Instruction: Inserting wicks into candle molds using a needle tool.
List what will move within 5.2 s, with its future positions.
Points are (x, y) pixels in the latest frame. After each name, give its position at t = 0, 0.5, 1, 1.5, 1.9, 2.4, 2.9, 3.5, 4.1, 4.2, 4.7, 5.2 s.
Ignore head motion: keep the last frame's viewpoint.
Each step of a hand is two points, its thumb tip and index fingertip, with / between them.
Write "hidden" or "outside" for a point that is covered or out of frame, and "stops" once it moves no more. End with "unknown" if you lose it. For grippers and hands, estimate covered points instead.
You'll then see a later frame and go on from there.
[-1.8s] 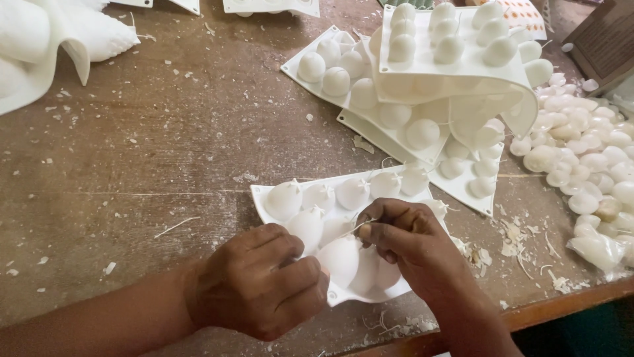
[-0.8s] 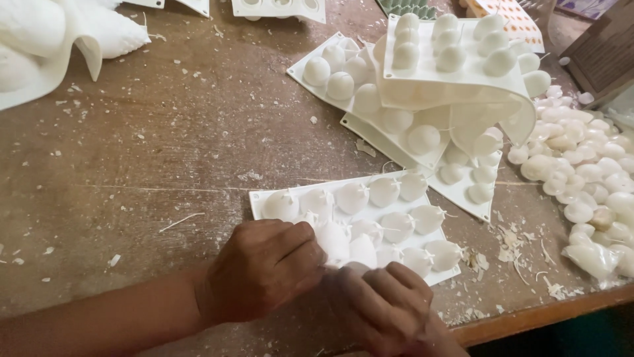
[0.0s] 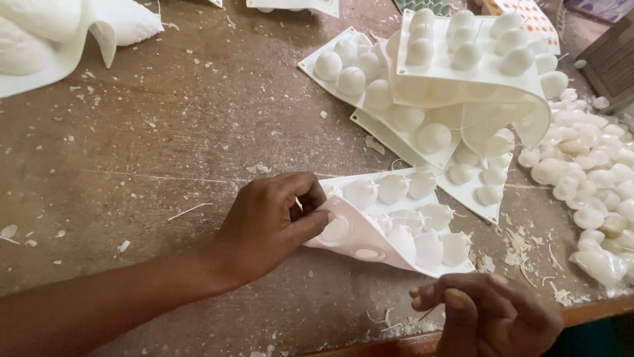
white silicone candle mold with pointed cavities: (376, 223) (379, 218) (370, 219) (368, 237) (369, 234) (369, 224) (389, 217) (393, 215) (390, 215) (390, 215) (386, 217) (373, 237)
left hand: (330, 218)/(317, 212) (322, 206)/(314, 207) (325, 220)/(318, 219) outside/(284, 326) (325, 339)/(287, 325) (340, 258)/(334, 244) (343, 240)/(348, 217) (343, 224)/(340, 210) (341, 224)/(336, 209) (342, 224)/(336, 208) (344, 230)/(339, 216) (329, 307)/(303, 306)
right hand: (462, 292)/(487, 266) (389, 255)/(381, 234) (436, 248)/(433, 224) (414, 267)/(404, 254) (418, 271)/(400, 265) (373, 270)/(385, 263) (385, 238)/(399, 239) (355, 266)/(365, 251) (361, 259)/(369, 255) (363, 261)/(369, 257) (360, 263)/(366, 258) (423, 318)/(421, 305)

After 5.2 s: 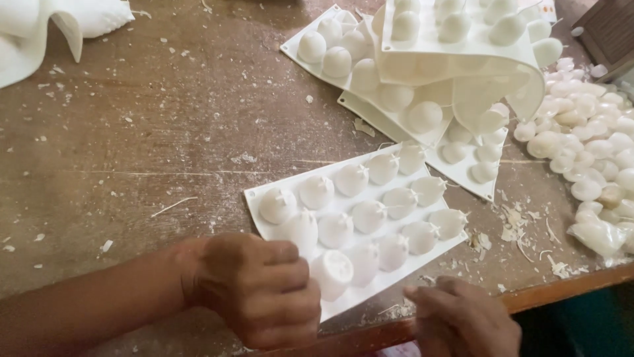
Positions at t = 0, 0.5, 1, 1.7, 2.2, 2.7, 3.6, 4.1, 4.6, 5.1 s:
white silicone candle mold with pointed cavities: (365, 218) (363, 216) (365, 216) (365, 215) (366, 215) (359, 206) (353, 185) stops
thin metal needle: hidden hidden hidden hidden hidden hidden (427, 315) (355, 266) (360, 247) (366, 289)
left hand: (322, 292)/(295, 292) (298, 326)/(270, 310) (307, 325)/(281, 315) (305, 315)/(283, 313) (310, 313)/(285, 311) (315, 289)/(278, 284) (387, 314)/(399, 311) (367, 280)/(362, 253) (363, 273)/(371, 263) (350, 307)/(361, 296)
right hand: (419, 297)/(416, 284) (461, 260)/(459, 246) (338, 312)/(347, 290) (370, 288)/(375, 280) (333, 305)/(337, 291) (488, 258)/(497, 243) (497, 337)/(496, 287) (375, 293)/(377, 293) (409, 279)/(413, 268) (476, 276)/(478, 263)

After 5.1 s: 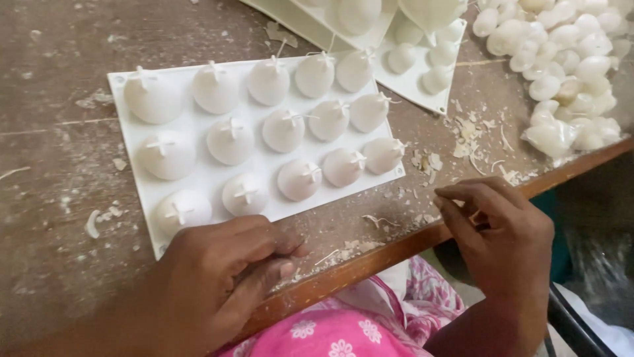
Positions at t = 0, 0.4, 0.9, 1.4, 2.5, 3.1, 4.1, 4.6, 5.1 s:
thin metal needle: (300, 245) hidden hidden hidden hidden (289, 176) (271, 171) (289, 188) (284, 174)
short white wick: hidden hidden hidden hidden (514, 160) (369, 196) (291, 227) (296, 223) (295, 224)
left hand: (280, 270)/(294, 253) (262, 244)/(279, 228) (230, 249)/(237, 240) (233, 246)/(240, 234) (247, 243)/(253, 228) (281, 218)/(300, 203) (279, 215)/(279, 209) (276, 233)/(282, 219) (283, 229)/(272, 218)
right hand: (434, 208)/(437, 193) (474, 198)/(478, 186) (548, 185)/(555, 178) (502, 171)/(510, 170) (533, 124)/(541, 126) (384, 198)/(394, 160) (389, 195)/(380, 182) (311, 224)/(309, 219) (309, 223)/(301, 217)

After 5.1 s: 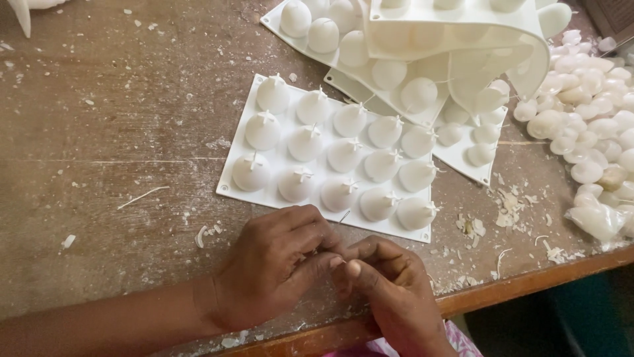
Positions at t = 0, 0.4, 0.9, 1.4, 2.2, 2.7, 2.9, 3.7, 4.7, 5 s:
thin metal needle: (343, 218) (345, 225) (347, 232) (349, 239) (349, 241) (348, 241) (348, 241) (352, 247) (325, 107) (315, 114)
short white wick: (344, 261) hidden hidden hidden hidden hidden hidden (363, 249) (376, 88) hidden
left hand: (339, 261)/(330, 251) (338, 256)/(337, 249) (323, 264)/(329, 255) (321, 266)/(328, 255) (316, 267)/(324, 257) (314, 270)/(324, 260) (314, 267)/(324, 260) (319, 264)/(338, 252) (244, 119)/(232, 119) (273, 122)/(251, 109)
right hand: (352, 263)/(345, 258) (356, 258)/(351, 256) (371, 242)/(366, 237) (372, 243)/(367, 240) (371, 244)/(365, 241) (371, 246)/(367, 243) (371, 246)/(367, 243) (387, 236)/(375, 228) (371, 94)/(373, 88) (362, 99)/(363, 92)

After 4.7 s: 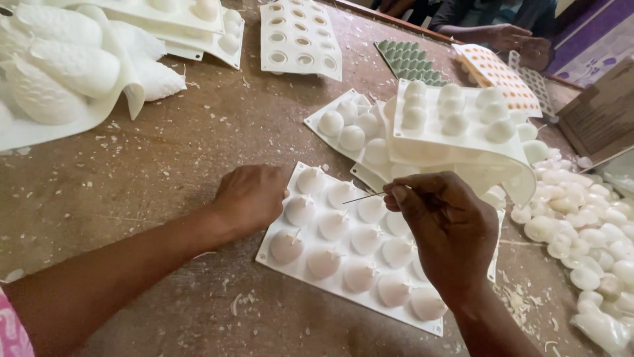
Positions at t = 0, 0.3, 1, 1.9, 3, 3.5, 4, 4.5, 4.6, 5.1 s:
thin metal needle: (364, 197) (354, 201) (368, 197) (358, 205) (357, 202) (354, 200) (362, 218) (349, 220) (345, 218) (324, 205)
short white wick: (404, 187) hidden hidden hidden (381, 215) (379, 222) (377, 229) (360, 229) (355, 227) (330, 208)
left hand: (286, 194)/(275, 193) (311, 200)/(293, 187) (323, 185)/(333, 190) (311, 176)/(326, 187) (315, 182)/(326, 184) (312, 179)/(321, 189) (315, 197)/(323, 191) (308, 201)/(320, 194) (302, 198)/(319, 186) (292, 204)/(291, 192)
right hand: (401, 192)/(402, 187) (392, 193)/(393, 188) (417, 205)/(425, 202) (398, 211)/(408, 206) (381, 208)/(387, 205) (368, 205)/(372, 201) (399, 185)/(388, 179) (394, 201)/(381, 182) (394, 210)/(384, 181) (376, 237)/(370, 175)

